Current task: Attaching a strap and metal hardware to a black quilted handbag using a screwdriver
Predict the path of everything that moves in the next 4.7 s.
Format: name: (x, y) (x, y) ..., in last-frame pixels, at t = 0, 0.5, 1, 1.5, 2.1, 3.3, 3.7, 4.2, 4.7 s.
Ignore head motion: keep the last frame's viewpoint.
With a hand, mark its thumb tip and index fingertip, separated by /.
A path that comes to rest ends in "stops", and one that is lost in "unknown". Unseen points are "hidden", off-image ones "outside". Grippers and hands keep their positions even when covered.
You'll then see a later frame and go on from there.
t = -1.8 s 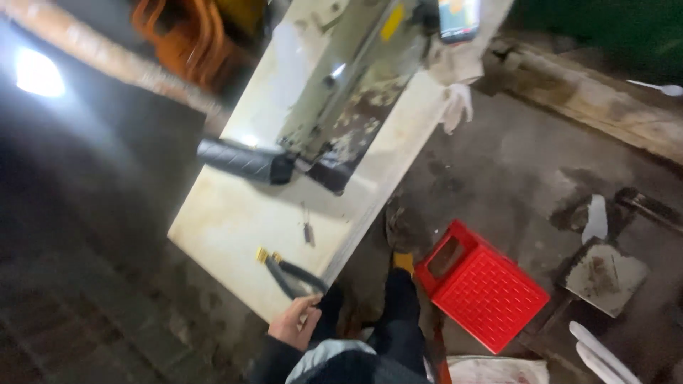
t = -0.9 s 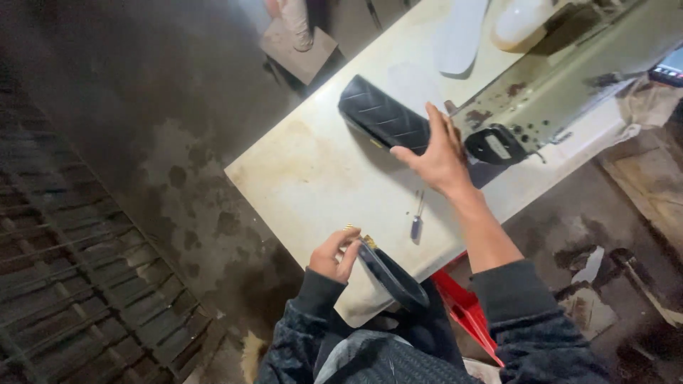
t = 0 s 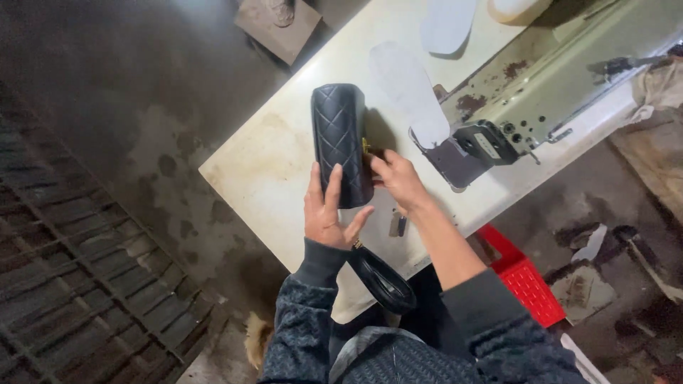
black quilted handbag: (341, 144) (327, 164) (307, 165) (306, 168) (309, 170) (294, 198) (280, 197) (271, 182) (271, 182)
white plastic wrapper: hidden hidden hidden hidden hidden (375, 168) (373, 169) (379, 172) (390, 176)
left hand: (372, 207)/(335, 166) (345, 228)/(290, 176) (284, 226)/(270, 222) (282, 221)/(271, 215) (256, 210)/(259, 179) (292, 259)/(288, 218) (285, 241)/(249, 209) (304, 218)/(285, 197) (386, 188)/(370, 170)
right hand: (363, 155)/(365, 159) (341, 175)/(342, 174) (302, 221)/(305, 158) (318, 193)/(316, 173) (318, 183)/(326, 171) (384, 157)/(382, 159) (385, 169)/(386, 163) (389, 179)/(393, 177) (407, 180)/(406, 180)

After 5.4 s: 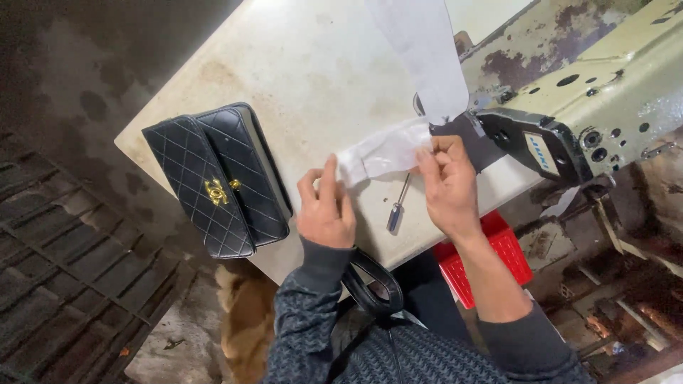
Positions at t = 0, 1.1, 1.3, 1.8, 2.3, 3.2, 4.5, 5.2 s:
white plastic wrapper: (384, 151) (390, 143) (391, 141) (369, 149) (366, 150) (357, 160) (375, 128) (368, 96)
left hand: (339, 183)/(332, 158) (346, 182)/(332, 171) (336, 183)/(332, 179) (319, 205)/(320, 203) (307, 218)/(311, 216) (296, 230)/(316, 241) (316, 231)/(321, 229) (329, 215)/(329, 210)
right hand: (421, 150)/(422, 151) (421, 180)/(447, 147) (370, 197)/(355, 182) (380, 156)/(387, 129) (392, 140)/(398, 138) (372, 165)/(378, 158) (419, 85)/(426, 78) (377, 72)/(393, 43)

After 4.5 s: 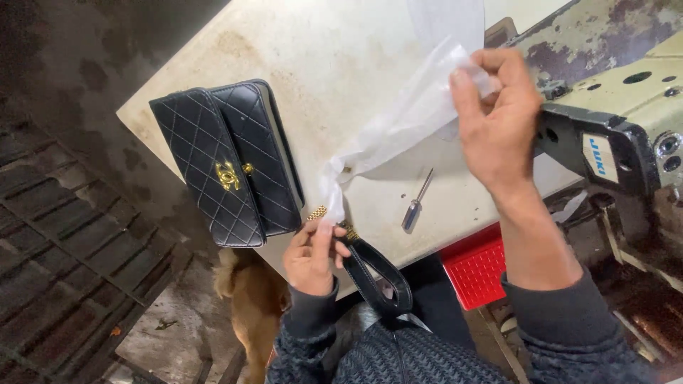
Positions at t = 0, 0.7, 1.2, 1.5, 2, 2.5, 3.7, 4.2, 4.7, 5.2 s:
black strap with gold ends: (374, 273) (374, 273) (374, 273) (374, 273) (374, 273) (374, 273) (371, 295) (388, 286) (383, 280) (372, 271)
white plastic wrapper: (400, 119) (400, 79) (411, 61) (414, 51) (401, 57) (395, 98) stops
left hand: (326, 225)/(331, 223) (341, 209)/(341, 203) (350, 243)/(341, 225) (386, 187)/(392, 160) (358, 172)/(357, 154) (315, 255)/(306, 235) (372, 303)/(362, 266) (394, 301)/(378, 257) (393, 292)/(380, 249) (370, 276)/(368, 242)
right hand: (456, 74)/(466, 66) (413, 56)/(438, 23) (374, 137)/(371, 118) (374, 144)/(376, 109) (367, 156)/(380, 113) (389, 174)/(392, 158) (420, 272)/(384, 262) (424, 259)/(416, 265) (418, 248)/(413, 258) (404, 244)/(397, 250)

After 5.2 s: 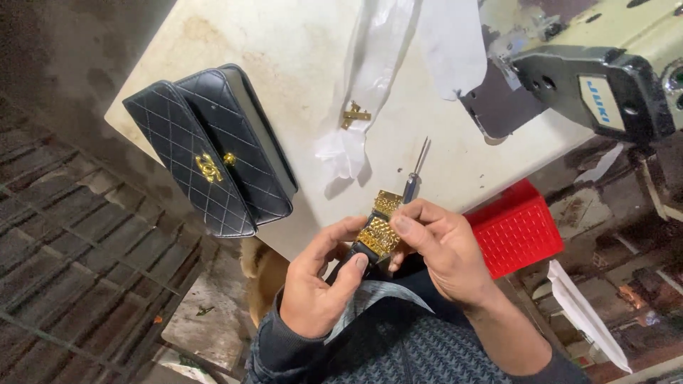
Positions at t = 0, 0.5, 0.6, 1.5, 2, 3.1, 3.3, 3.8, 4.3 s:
black quilted handbag: (211, 150) (211, 150) (211, 150) (211, 150) (211, 150) (216, 159) (213, 173) (198, 268) (262, 239)
black strap with gold ends: (368, 251) (349, 243) (349, 242) (323, 285) (294, 276) (277, 314) (328, 269) (209, 351) (245, 323)
left hand: (361, 257)/(360, 222) (377, 255)/(343, 221) (374, 251)/(345, 221) (311, 244)/(331, 232) (313, 285)/(302, 253) (232, 299)/(230, 284) (228, 324)/(228, 304) (193, 268)/(193, 255) (218, 260)/(224, 244)
right hand: (396, 221)/(390, 228) (382, 227)/(380, 232) (380, 226)/(377, 231) (326, 245)/(321, 231) (307, 270)/(298, 264) (225, 240)/(242, 235) (205, 276)/(224, 274) outside/(236, 366) outside/(312, 358)

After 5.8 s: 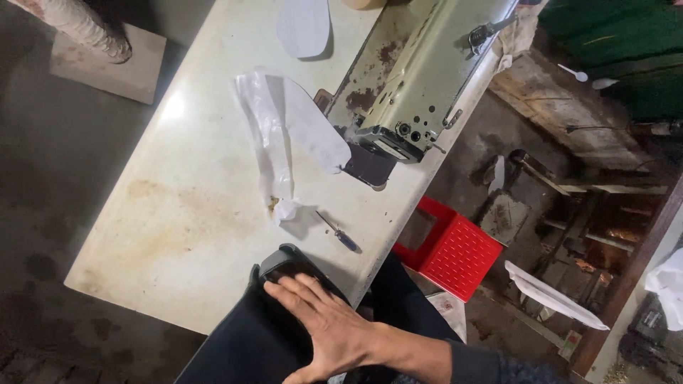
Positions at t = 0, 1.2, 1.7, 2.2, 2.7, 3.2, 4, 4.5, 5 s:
black quilted handbag: (272, 315) (262, 336) (254, 324) (231, 325) (188, 330) (111, 324) (129, 321) (134, 324) (143, 318)
black strap with gold ends: hidden hidden hidden (229, 326) (187, 340) (146, 363) (163, 353) (169, 368) (216, 351)
left hand: (281, 338)/(290, 336) outside (259, 337)/(264, 320) (231, 320)/(228, 305) (192, 337)/(186, 321) (155, 363)/(152, 336) (184, 346)/(162, 332) (195, 371)/(150, 376) (217, 354)/(211, 339)
right hand: outside/(269, 285) (262, 374)/(243, 288) (250, 358)/(245, 300) (272, 305)/(246, 299) (226, 303)/(209, 279) (168, 345)/(186, 323) (184, 344)/(174, 342) (185, 355)/(178, 351) (196, 352)/(192, 346)

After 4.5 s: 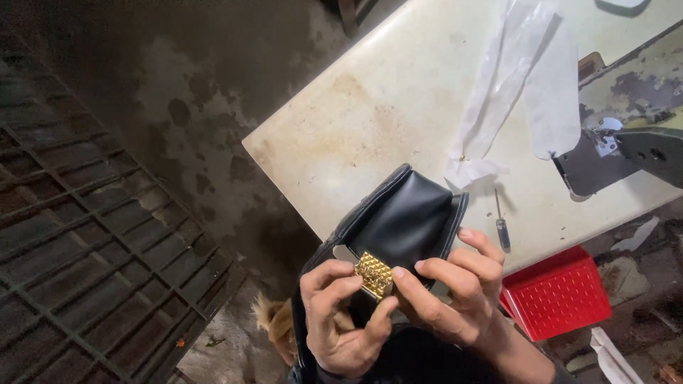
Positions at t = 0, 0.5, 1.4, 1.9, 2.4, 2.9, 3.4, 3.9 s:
black strap with gold ends: (370, 283) (384, 282) (360, 298) (355, 307) (355, 306) (354, 306) (363, 296) (369, 278)
left hand: (391, 298)/(356, 282) (391, 287)/(376, 266) (351, 289)/(357, 288) (350, 293)/(353, 293) (349, 293)/(352, 282) (349, 289)/(351, 291) (357, 278)/(362, 296) (371, 286)/(374, 268)
right hand: (398, 282)/(394, 275) (406, 285)/(405, 277) (402, 290)/(404, 281) (399, 295)/(399, 290) (406, 294)/(393, 294) (406, 293)/(395, 297) (404, 290)/(388, 286) (405, 274)/(387, 263)

